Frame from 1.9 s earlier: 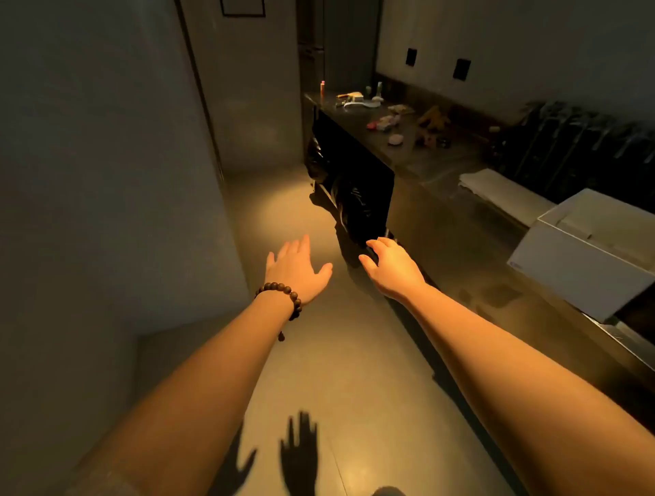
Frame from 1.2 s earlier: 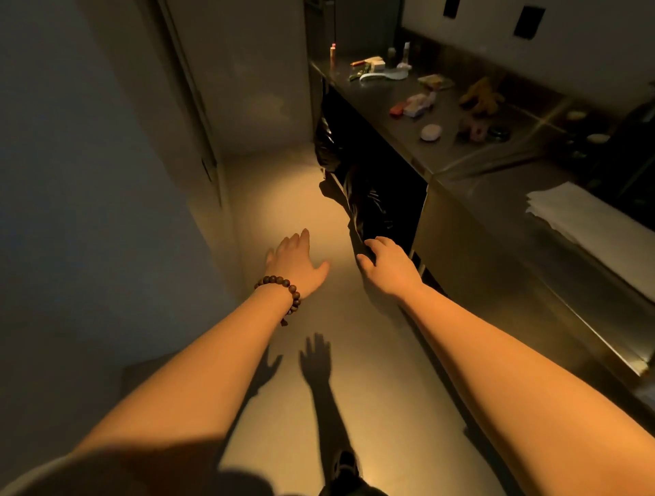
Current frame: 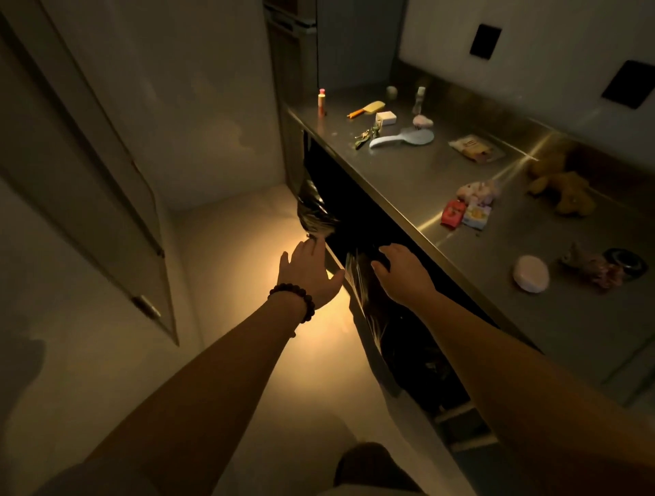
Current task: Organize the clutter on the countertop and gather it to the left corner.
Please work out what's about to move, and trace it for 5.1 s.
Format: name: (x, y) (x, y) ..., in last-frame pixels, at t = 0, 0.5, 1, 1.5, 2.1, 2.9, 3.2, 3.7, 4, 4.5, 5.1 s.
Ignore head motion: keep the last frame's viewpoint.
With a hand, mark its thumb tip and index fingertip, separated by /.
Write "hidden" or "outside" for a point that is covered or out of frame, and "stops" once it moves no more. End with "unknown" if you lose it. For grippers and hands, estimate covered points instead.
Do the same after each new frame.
keys with green strap: (365, 136) (365, 136) (365, 136) (365, 136) (365, 136) (373, 133) (386, 129) (393, 91) (379, 70) (375, 57) (386, 52)
light blue hairbrush: (404, 138) (404, 138) (404, 138) (404, 138) (404, 138) (404, 138) (420, 143) (430, 105) (411, 93) (405, 96) (411, 112)
left hand: (341, 266)/(320, 232) (369, 171)/(359, 147) (414, 138)/(414, 118) (418, 132)/(426, 115) (395, 122)/(405, 108) (380, 141)/(385, 139) (391, 136)/(391, 137) (400, 93)/(400, 91) (388, 71)/(387, 68) (380, 59)/(383, 57) (390, 52)/(394, 49)
right hand: (375, 261)/(381, 245) (390, 172)/(397, 169) (432, 145)/(443, 143) (438, 140)/(451, 139) (412, 129)/(427, 127) (390, 149)/(413, 134) (412, 155)/(422, 155) (423, 115)/(431, 111) (407, 98)/(415, 95) (399, 91)/(405, 92) (374, 72)/(387, 68)

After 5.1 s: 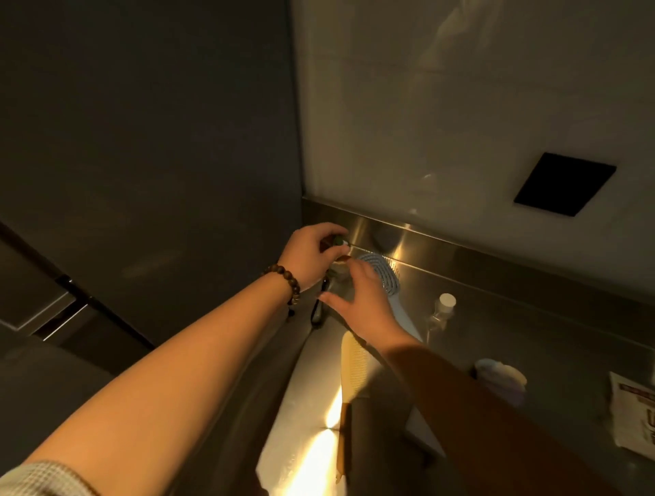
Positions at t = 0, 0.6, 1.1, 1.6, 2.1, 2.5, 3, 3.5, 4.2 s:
keys with green strap: (336, 248) (315, 274) (321, 292) (325, 282) stops
yellow comb with orange handle: (351, 394) (351, 394) (351, 394) (351, 394) (351, 394) (354, 370) (328, 383) (358, 290) (369, 262)
pink-capped lip gloss: outside outside outside outside outside outside (254, 479) (295, 350) (335, 289)
peach lipstick tube: outside outside outside outside outside outside outside (290, 366) (327, 301)
left hand: (346, 245)/(348, 229) (309, 270)/(311, 256) (327, 309)/(311, 267) (328, 321)/(316, 273) (243, 396)/(242, 378) outside/(246, 447) (269, 482)/(264, 483) (306, 359)/(305, 355) (344, 298)/(341, 284)
right hand: (320, 291)/(338, 261) (349, 265)/(342, 266) (322, 304)/(323, 278) (332, 311)/(334, 280) (321, 406)/(321, 361) (325, 428)/(328, 386) (353, 427)/(332, 402) (379, 341)/(368, 317) (347, 283)/(345, 268)

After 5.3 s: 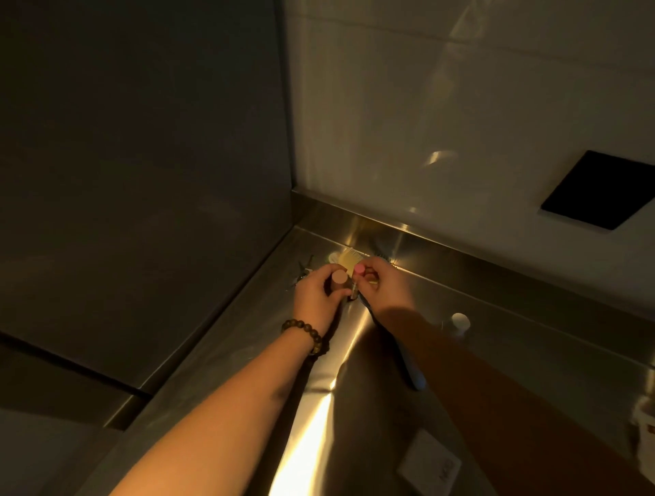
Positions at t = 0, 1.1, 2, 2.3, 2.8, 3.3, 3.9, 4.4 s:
white cube charger: (430, 463) (430, 463) (377, 395) (299, 326) (302, 304) (307, 308) (299, 306) (299, 306)
small clear bottle with white cap: (455, 327) hidden (444, 346) (375, 330) (350, 296) stops
pastel shell-shaped case: (515, 419) (515, 419) (515, 419) (515, 419) (515, 419) (515, 419) (525, 436) (515, 415)
yellow and white snack packet: (645, 435) (645, 435) (645, 435) (645, 435) (645, 435) (645, 435) (645, 435) outside
left hand: (351, 291)/(346, 272) (406, 356)/(384, 306) (399, 422)/(378, 368) (317, 342)/(291, 310) (317, 316)/(296, 292) (322, 326)/(291, 287) (550, 480)/(512, 394) (547, 452)/(507, 380)
right hand: (356, 276)/(354, 269) (424, 341)/(426, 292) (429, 344)/(443, 326) (360, 329)/(369, 314) (347, 295)/(350, 275) (349, 327)/(360, 302) outside/(607, 472) outside

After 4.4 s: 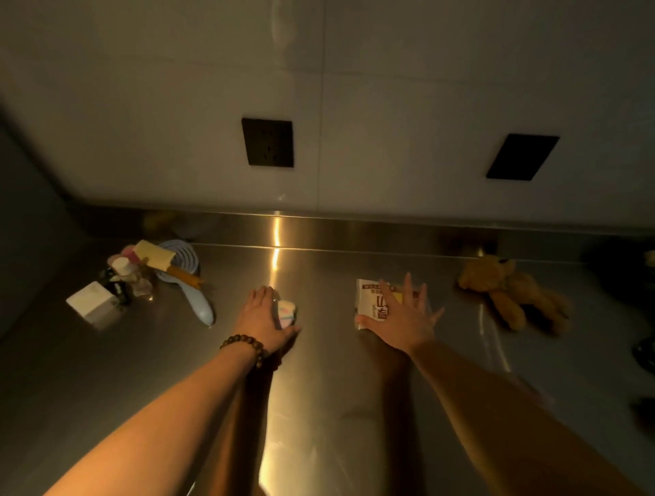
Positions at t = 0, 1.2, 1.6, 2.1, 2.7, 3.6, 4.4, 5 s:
pastel shell-shaped case: (285, 313) (168, 324) (155, 319) (153, 300) (153, 293) stops
yellow and white snack packet: (389, 300) (261, 286) (245, 269) (239, 262) (226, 259) stops
cream patterned scrunchie: (538, 431) (538, 431) (538, 431) (538, 431) (538, 431) (538, 431) (550, 438) (486, 407)
pink hair clip with blue star: (527, 388) (527, 388) (527, 388) (527, 388) (527, 388) (527, 388) (527, 388) (508, 380)
cartoon-printed tissue pack: (601, 484) (601, 484) (601, 484) (601, 484) (601, 484) (601, 484) (610, 490) (529, 441)
left hand: (302, 326)/(277, 292) (178, 331)/(149, 306) (158, 321)/(112, 294) (183, 327)/(149, 297) (185, 313)/(155, 287) (439, 468)/(404, 405) outside/(625, 478) (599, 466)/(548, 412)
right hand: (356, 315)/(381, 279) (247, 324)/(239, 290) (223, 294)/(221, 265) (215, 302)/(212, 278) (216, 302)/(222, 273) (470, 465)/(481, 422) outside (624, 463)/(614, 425)

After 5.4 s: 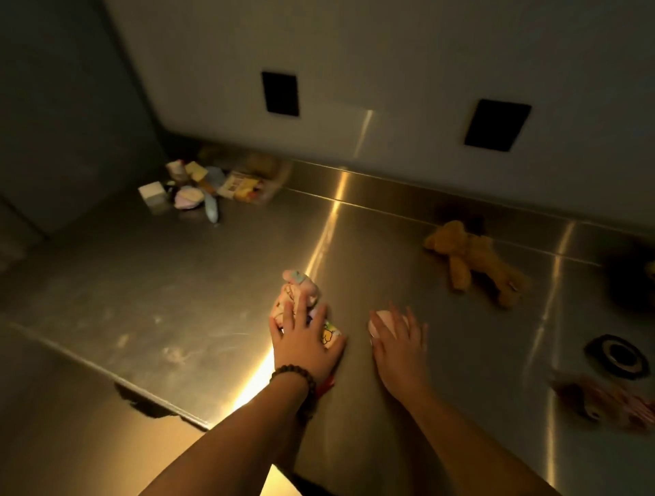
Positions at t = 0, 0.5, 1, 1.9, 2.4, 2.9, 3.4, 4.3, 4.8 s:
cream patterned scrunchie: (293, 304) (158, 243) (122, 212) (127, 191) stops
pink hair clip with blue star: (300, 280) (169, 226) (131, 197) (129, 178) stops
cartoon-printed tissue pack: (327, 333) (182, 262) (148, 221) (147, 203) (156, 198) stops
red wipes pack: (324, 386) (176, 300) (148, 248) (141, 221) (149, 214) (138, 215) stops
pink oval case: (384, 324) (209, 251) (174, 216) (171, 210) (183, 209) (180, 202) stops
brown teddy bear: (476, 261) (476, 261) (476, 261) (476, 261) (476, 261) (476, 261) (476, 261) (467, 260) (448, 267)
round black compact: (618, 356) (618, 356) (618, 356) (618, 356) (618, 356) (618, 356) (618, 356) (622, 355) (563, 323)
red checkered scrunchie: (609, 402) (609, 402) (609, 402) (609, 402) (609, 402) (609, 402) (609, 402) (592, 370) (554, 339)
left hand: (345, 330)/(326, 301) (194, 255)/(188, 243) (150, 209)/(140, 205) (144, 218)/(143, 202) (153, 212)/(152, 196) (199, 222)/(204, 209) (386, 291)/(382, 265) (542, 305)/(532, 258) (501, 308)/(492, 282)
right hand: (373, 335)/(372, 308) (210, 268)/(211, 243) (183, 234)/(170, 205) (148, 222)/(155, 203) (157, 217)/(166, 200) (217, 221)/(231, 208) (409, 296)/(431, 284) (579, 362)/(632, 338) (547, 332)/(558, 310)

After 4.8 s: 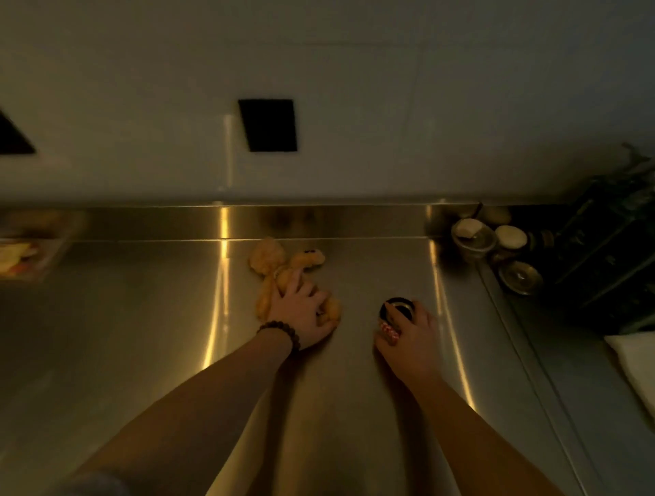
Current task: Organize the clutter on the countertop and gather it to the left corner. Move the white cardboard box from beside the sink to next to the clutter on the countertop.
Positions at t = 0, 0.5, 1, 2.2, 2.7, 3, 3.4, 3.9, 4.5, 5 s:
brown teddy bear: (290, 283) (122, 333) outside outside outside outside outside outside hidden hidden
round black compact: (397, 312) (200, 327) outside outside outside outside outside outside hidden hidden
red checkered scrunchie: (390, 332) (198, 351) outside outside outside outside outside outside hidden hidden
left hand: (336, 319)/(328, 290) (161, 363)/(158, 329) outside outside outside outside (4, 416)/outside outside outside outside
right hand: (381, 330)/(388, 301) (195, 356)/(192, 325) outside outside outside outside (40, 399)/(78, 347) outside outside unknown

